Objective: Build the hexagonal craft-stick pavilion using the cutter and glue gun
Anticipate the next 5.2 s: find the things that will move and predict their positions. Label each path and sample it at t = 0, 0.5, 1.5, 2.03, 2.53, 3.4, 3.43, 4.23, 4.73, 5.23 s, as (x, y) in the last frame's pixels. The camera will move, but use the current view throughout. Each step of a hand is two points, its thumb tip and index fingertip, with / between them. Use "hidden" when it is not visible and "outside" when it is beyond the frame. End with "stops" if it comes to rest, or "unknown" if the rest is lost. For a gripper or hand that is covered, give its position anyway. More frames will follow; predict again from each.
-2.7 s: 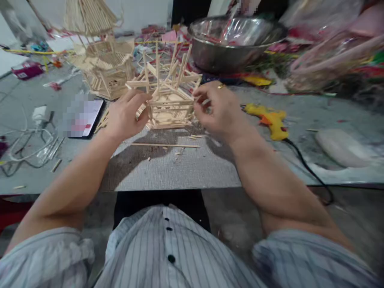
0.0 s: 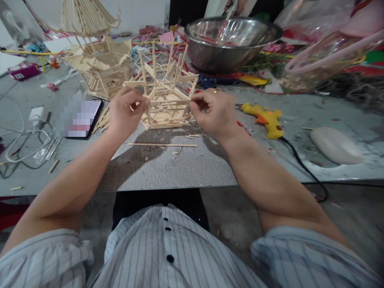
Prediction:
unfinished hexagonal stick frame: (167, 99) (167, 99) (162, 102) (162, 102) (162, 103) (160, 101) (160, 101) (159, 104) stops
left hand: (149, 101)/(145, 105) (127, 90)/(123, 89) (146, 123)/(145, 118) (138, 113)/(140, 109) (141, 118)/(141, 109) (137, 116)/(133, 108) (136, 116)/(133, 108) (129, 112)/(127, 108) (127, 111)/(130, 103) unknown
right hand: (188, 105)/(184, 106) (197, 97)/(192, 96) (187, 119)/(180, 122) (186, 120)/(183, 123) (185, 121)/(183, 125) (187, 106)/(184, 88) (187, 107)/(184, 89) (191, 108)/(186, 101) (185, 107)/(187, 100) (192, 112)/(191, 112)

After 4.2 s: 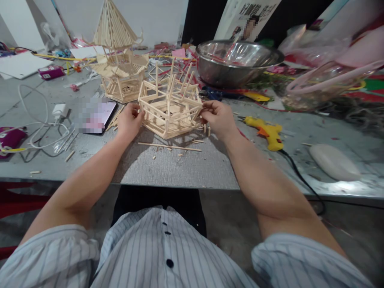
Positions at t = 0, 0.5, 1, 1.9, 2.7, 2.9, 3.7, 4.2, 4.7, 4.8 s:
short wooden stick: hidden hidden hidden hidden (181, 127) (194, 105) (185, 113) (181, 113) (176, 113) (176, 113)
long wooden stick: (170, 146) (170, 146) (170, 146) (166, 147) (179, 138) stops
right hand: (199, 115)/(195, 108) (194, 113)/(196, 108) (201, 118)/(199, 117) (174, 147)/(170, 148) (184, 129)/(181, 132) (202, 110)/(194, 112) (195, 111)/(192, 117) (190, 113)/(185, 112) (193, 105)/(188, 106) (193, 105)/(189, 106)

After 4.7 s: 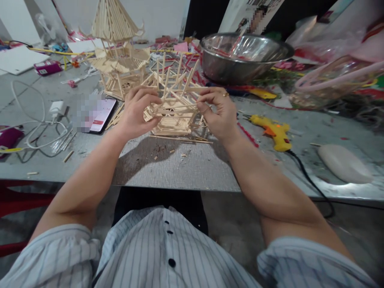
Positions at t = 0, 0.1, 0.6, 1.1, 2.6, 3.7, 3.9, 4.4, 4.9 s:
blue cutter: hidden hidden hidden hidden (221, 90) (279, 39) (334, 21) (228, 68) (220, 76)
short wooden stick: (179, 111) (179, 111) (179, 110) (179, 109) (178, 110) (180, 130) (178, 130) (175, 116) (181, 118)
left hand: (161, 119)/(159, 105) (163, 119)/(160, 107) (163, 114)/(161, 109) (161, 111)/(160, 110) (175, 117)/(169, 123) (175, 135)/(172, 141) (174, 132)/(171, 137) (181, 122)/(168, 133) (180, 122)/(178, 129)
right hand: (197, 102)/(192, 103) (197, 102)/(193, 104) (195, 104)/(194, 105) (195, 105)/(193, 105) (225, 93)/(220, 95) (249, 67)/(251, 75) (275, 64)/(278, 80) (214, 109)/(211, 106) (205, 115)/(180, 106)

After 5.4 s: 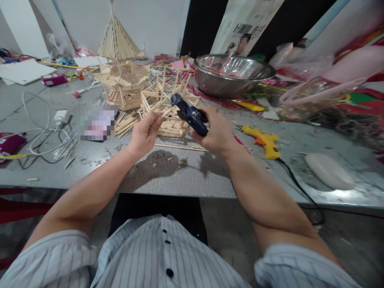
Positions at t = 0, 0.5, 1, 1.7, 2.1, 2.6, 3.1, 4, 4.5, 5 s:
blue cutter: (190, 114) (186, 121) (185, 121) (183, 122) (180, 121) (190, 111) (200, 108) (238, 87) stops
short wooden stick: (166, 114) (171, 118) (171, 119) (167, 120) (166, 119) (164, 123) (173, 134) (180, 109) (178, 112) (177, 111)
left hand: (161, 120)/(164, 123) (166, 124)/(166, 129) (169, 126)/(167, 132) (167, 125)/(169, 128) (166, 123)/(166, 124) (171, 121)/(166, 125) (175, 136)/(173, 136) (170, 108)/(169, 109) (166, 112)/(166, 109) (164, 110)/(165, 109)
right hand: (192, 132)/(191, 111) (188, 137)/(186, 116) (189, 137)/(186, 117) (187, 137)/(185, 124) (186, 136)/(184, 126) (184, 127)/(188, 125) (178, 133)/(181, 132) (203, 109)/(205, 108) stops

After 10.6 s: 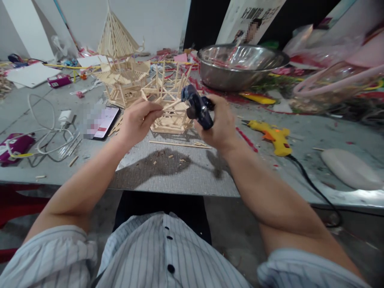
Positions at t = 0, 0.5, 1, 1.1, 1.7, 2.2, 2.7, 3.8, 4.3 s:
blue cutter: (197, 106) (188, 116) (186, 117) (186, 117) (186, 117) (186, 116) (188, 109) (216, 90) (215, 90)
short wooden stick: (170, 106) (169, 118) (169, 119) (169, 119) (170, 118) (164, 119) (165, 119) (178, 109) (178, 108)
left hand: (160, 112)/(164, 115) (160, 123)/(160, 123) (159, 123)/(160, 123) (159, 123)/(160, 123) (160, 124)/(161, 124) (161, 124)/(164, 123) (160, 123)/(163, 124) (165, 109)/(167, 106) (168, 107)/(168, 103)
right hand: (193, 122)/(200, 99) (190, 126)/(192, 106) (186, 130)/(188, 110) (185, 130)/(189, 110) (188, 132)/(188, 112) (190, 130)/(189, 116) (189, 126)/(191, 118) (202, 111)/(203, 109) (200, 109)/(203, 108)

